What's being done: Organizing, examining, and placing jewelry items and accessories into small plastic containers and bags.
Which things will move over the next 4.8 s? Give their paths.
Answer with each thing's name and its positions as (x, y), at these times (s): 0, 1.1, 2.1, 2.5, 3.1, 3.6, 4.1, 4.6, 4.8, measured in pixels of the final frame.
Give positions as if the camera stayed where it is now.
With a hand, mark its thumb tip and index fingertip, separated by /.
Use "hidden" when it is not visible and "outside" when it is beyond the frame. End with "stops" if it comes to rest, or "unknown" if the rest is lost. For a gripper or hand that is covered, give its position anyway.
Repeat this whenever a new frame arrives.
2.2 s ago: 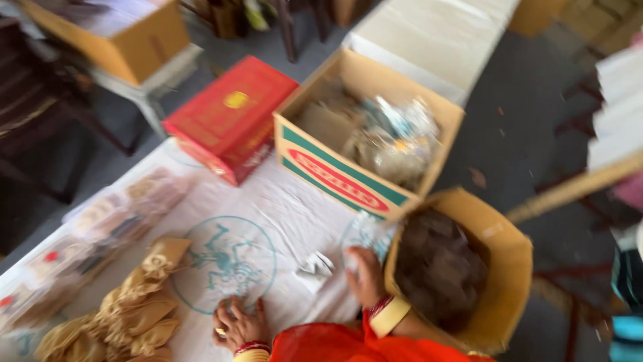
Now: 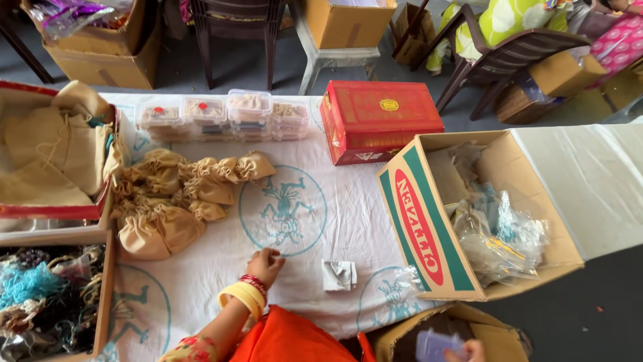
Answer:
small clear plastic hinged container: hidden (288, 243) (297, 256) (289, 240) (293, 243) (296, 243) (296, 242) (295, 241) (297, 248)
white wiping cloth: (339, 275) hidden (323, 248) (309, 240) hidden hidden hidden hidden (304, 263)
left hand: (286, 259)/(278, 254) (288, 251)/(276, 235) (292, 243)/(292, 246) (287, 250)/(273, 235) (282, 247)/(281, 243) (281, 251)/(284, 244) (280, 250)/(283, 244) (284, 246)/(282, 243) (287, 252)/(280, 237)

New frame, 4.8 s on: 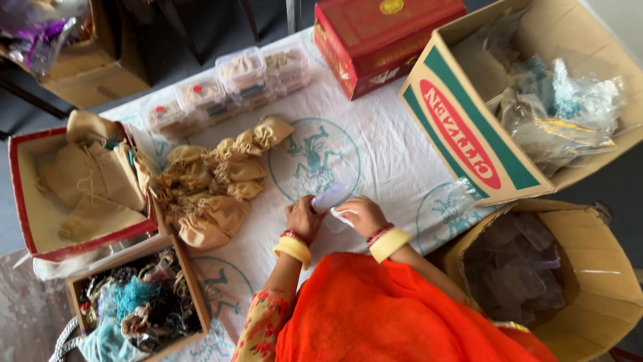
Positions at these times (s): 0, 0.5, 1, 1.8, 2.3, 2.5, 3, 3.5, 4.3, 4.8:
small clear plastic hinged container: (332, 203) (344, 201) (354, 210) (346, 172) (325, 176) (321, 184) (341, 205) (335, 187) (325, 205) (317, 205)
white wiping cloth: (343, 215) (401, 210) (371, 190) (356, 212) (337, 218) (356, 202) (373, 193) (343, 229) (371, 209) (360, 246)
left hand: (323, 210)/(311, 198) (349, 228)/(348, 217) (338, 203)/(348, 208) (335, 188)/(345, 178) (301, 199)/(328, 180) (331, 227)/(342, 183) (321, 214)/(341, 190) (305, 195)/(333, 169) (286, 198)/(308, 210) (276, 202)/(298, 205)
right hand: (344, 214)/(340, 211) (412, 199)/(403, 192) (370, 195)/(371, 179) (355, 220)/(356, 201) (339, 222)/(338, 206) (350, 205)/(354, 187) (367, 175)/(358, 164) (344, 233)/(336, 226) (371, 218)/(371, 208) (362, 242)/(356, 236)

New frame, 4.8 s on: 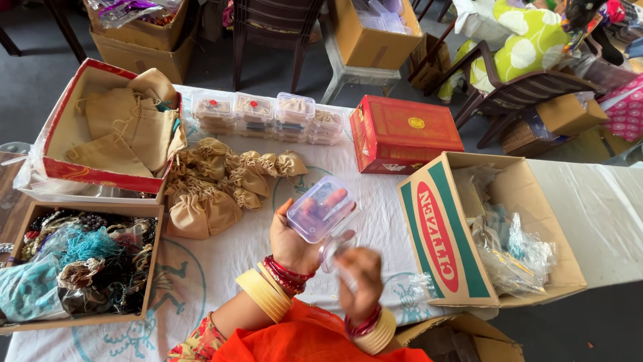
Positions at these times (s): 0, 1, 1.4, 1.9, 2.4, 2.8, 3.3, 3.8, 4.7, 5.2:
small clear plastic hinged container: (323, 214) (324, 213) (324, 213) (331, 219) (335, 220) (330, 219) (326, 213) (343, 225) (346, 222) (348, 227)
white wiping cloth: (342, 263) (365, 236) (368, 243) (377, 236) (374, 232) (378, 235) (376, 246) (385, 258) (357, 251) (344, 251)
left hand: (290, 199)/(311, 206) (290, 200)/(327, 184) (291, 202)/(324, 190) (293, 202)/(314, 209) (297, 202)/(319, 211) (292, 200)/(323, 200) (289, 198)/(328, 183) (301, 203)/(338, 196) (314, 223)/(351, 199) (329, 239)/(346, 210)
right hand: (344, 262)/(343, 253) (363, 245)/(362, 234) (365, 249)/(362, 239) (371, 238)/(371, 228) (369, 241)/(369, 228) (371, 243)/(372, 232) (392, 243)/(388, 226) (392, 249)/(390, 228) (357, 247)/(358, 231) (349, 250)/(349, 240)

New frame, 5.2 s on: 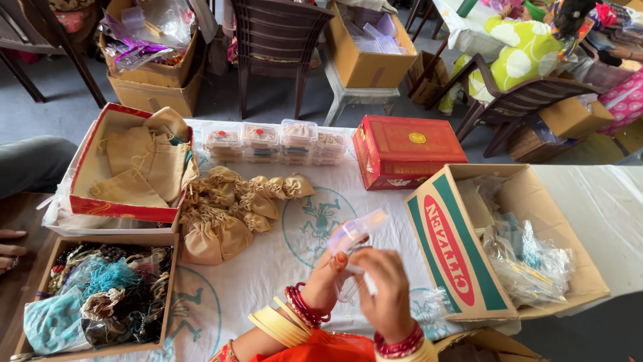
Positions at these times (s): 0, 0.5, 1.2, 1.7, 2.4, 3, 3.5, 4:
small clear plastic hinged container: (354, 246) (350, 248) (345, 252) (342, 256) (371, 259) (377, 261) (383, 264) (352, 252)
white wiping cloth: (352, 269) (342, 298) (369, 269) (386, 271) (398, 252) (391, 263) (390, 270) (389, 291)
left hand: (335, 259)/(352, 230) (315, 256)/(360, 228) (307, 245)/(354, 231) (310, 240)/(351, 229) (357, 269)/(367, 237) (366, 284)/(374, 247) (378, 294)/(381, 248) (331, 237)/(360, 235)
right hand: (356, 269)/(356, 259) (351, 285)/(348, 276) (360, 281)/(357, 271) (371, 272)/(372, 262) (388, 252)/(393, 242) (380, 256)/(389, 247) (374, 274)/(376, 263) (399, 285)/(394, 280)

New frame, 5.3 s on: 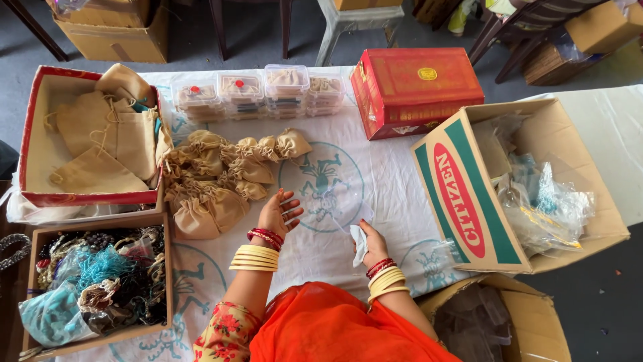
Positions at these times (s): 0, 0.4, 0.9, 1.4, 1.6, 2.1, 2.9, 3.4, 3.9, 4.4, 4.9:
small clear plastic hinged container: (349, 214) (349, 214) (349, 214) (349, 214) (349, 214) (345, 209) (335, 198) stops
white wiping cloth: (359, 244) (356, 248) (350, 260) (349, 261) (365, 255) (392, 250) stops
small beige drawstring pouch: (293, 144) (293, 144) (293, 144) (293, 144) (295, 140) (329, 196) (341, 209) (339, 212) (338, 212) (335, 210) (351, 206)
left hand: (280, 190)/(291, 194) (281, 195)/(291, 199) (278, 187)/(273, 182) (285, 158)/(293, 144) (281, 151)/(286, 140) (322, 178)/(323, 170) (342, 222)/(340, 200) (331, 228)/(333, 196) (326, 227)/(328, 198) (328, 224)/(324, 197) (346, 221)/(331, 189)
right hand: (362, 220)/(357, 226) (360, 223)/(355, 229) (354, 234)/(346, 243) (348, 237)/(341, 249) (364, 237)/(362, 243) (339, 220)/(355, 193) (348, 219)/(353, 201) (346, 227)/(351, 217) (355, 223)/(358, 206) (352, 220)/(354, 206) (365, 217)/(370, 207)

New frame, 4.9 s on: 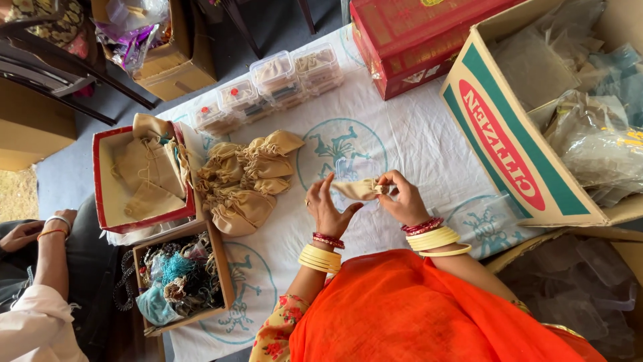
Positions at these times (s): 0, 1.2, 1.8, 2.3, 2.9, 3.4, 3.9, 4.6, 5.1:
small clear plastic hinged container: (358, 178) (363, 193) (358, 189) (358, 195) (354, 203) (351, 203) (354, 201) stops
small beige drawstring pouch: (359, 188) (360, 204) (353, 202) stops
left hand: (359, 204)/(331, 176) (355, 215)/(349, 211) (355, 209)/(336, 184) (353, 203)/(336, 196) (354, 205)/(337, 197) (341, 224)/(336, 193) (351, 219)/(346, 198) (354, 215)/(350, 205) (353, 213)/(346, 198)
right hand: (379, 195)/(383, 183) (370, 213)/(369, 208) (365, 210)/(359, 195) (363, 213)/(359, 195) (369, 208)/(368, 195) (370, 218)/(363, 214) (364, 217)/(365, 209) (358, 207)/(362, 204) (365, 215)/(364, 202)

